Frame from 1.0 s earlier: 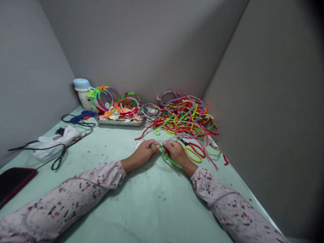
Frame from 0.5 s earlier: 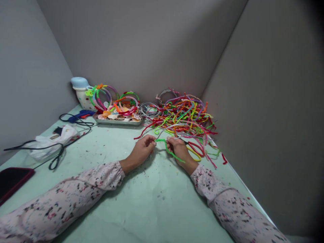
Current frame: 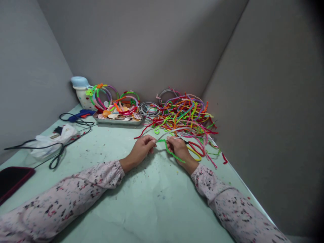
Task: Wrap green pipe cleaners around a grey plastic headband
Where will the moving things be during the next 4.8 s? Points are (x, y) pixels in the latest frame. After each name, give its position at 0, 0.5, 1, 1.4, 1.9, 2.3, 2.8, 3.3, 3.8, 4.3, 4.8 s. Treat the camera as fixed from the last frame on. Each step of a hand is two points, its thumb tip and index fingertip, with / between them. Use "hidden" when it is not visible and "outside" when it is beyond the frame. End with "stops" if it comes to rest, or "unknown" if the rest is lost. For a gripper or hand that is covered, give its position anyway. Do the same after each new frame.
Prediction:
green pipe cleaner: (169, 151) (168, 150) (166, 157) (166, 157) (165, 157) (165, 157) (165, 156) (164, 156) (164, 155) (164, 151) (164, 141)
grey plastic headband: (164, 134) (164, 134) (164, 141) (164, 140) (161, 140) (162, 141) (163, 141) (162, 138) (162, 138) (162, 137) (163, 140)
left hand: (157, 141)/(156, 144) (158, 145)/(158, 143) (159, 145)/(158, 147) (159, 145)/(158, 147) (158, 143)/(156, 151) (158, 144)/(155, 152) (157, 143)/(155, 151) (157, 141)/(157, 148) stops
right hand: (167, 137)/(168, 143) (167, 137)/(167, 144) (162, 141)/(164, 149) (163, 141)/(163, 150) (162, 141)/(164, 147) (161, 141)/(163, 146) (164, 140)/(164, 145) (160, 146)/(160, 142) stops

